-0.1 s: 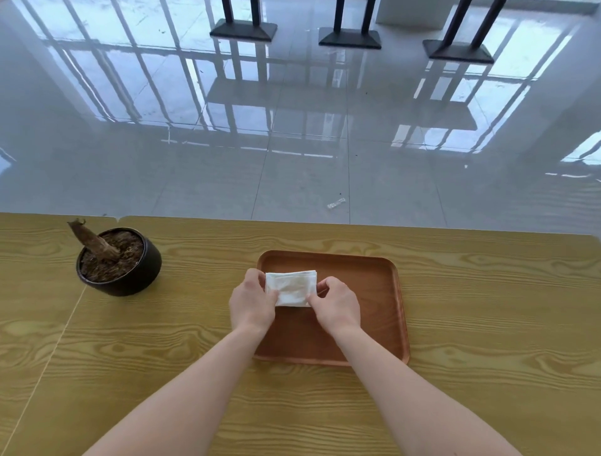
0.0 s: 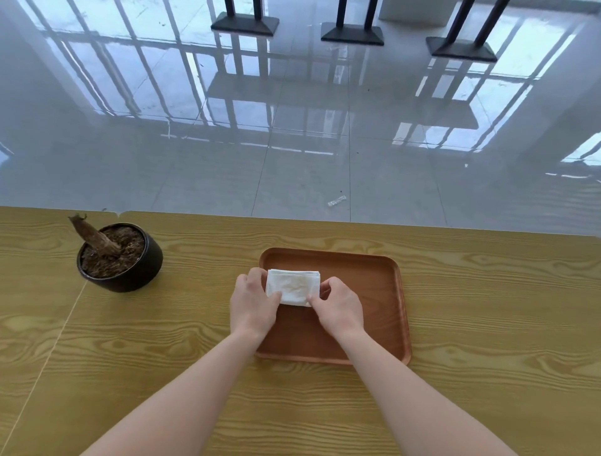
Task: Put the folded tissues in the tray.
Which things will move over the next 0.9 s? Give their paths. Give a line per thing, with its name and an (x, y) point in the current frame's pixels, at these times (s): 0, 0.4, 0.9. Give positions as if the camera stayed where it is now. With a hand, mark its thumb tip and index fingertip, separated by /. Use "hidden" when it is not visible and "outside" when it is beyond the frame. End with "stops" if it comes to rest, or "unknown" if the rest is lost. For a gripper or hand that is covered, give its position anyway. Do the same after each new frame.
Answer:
folded white tissue: (293, 287) (293, 287) (291, 270)
left hand: (275, 293)/(267, 277) (270, 307)/(270, 305) (262, 294)/(268, 293)
right hand: (310, 292)/(320, 289) (310, 302)/(314, 294) (307, 285)/(312, 279)

